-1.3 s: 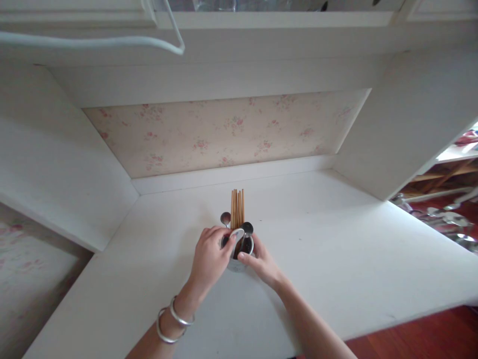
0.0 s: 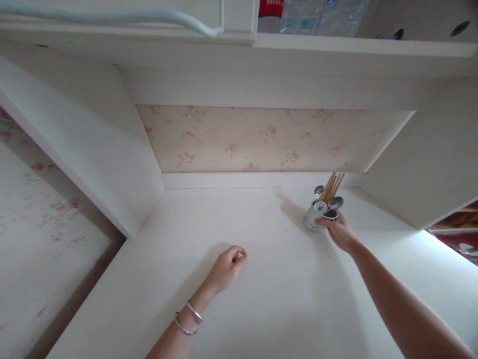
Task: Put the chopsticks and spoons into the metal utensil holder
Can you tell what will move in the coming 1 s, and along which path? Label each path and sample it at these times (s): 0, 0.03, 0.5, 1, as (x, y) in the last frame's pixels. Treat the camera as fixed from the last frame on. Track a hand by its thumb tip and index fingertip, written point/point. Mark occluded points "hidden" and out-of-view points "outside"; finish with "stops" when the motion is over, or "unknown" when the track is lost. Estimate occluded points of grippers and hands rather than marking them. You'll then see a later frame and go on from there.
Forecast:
right hand: (315, 220)/(320, 208) (315, 220)/(320, 209) (315, 222)/(317, 214) (325, 221)/(341, 206)

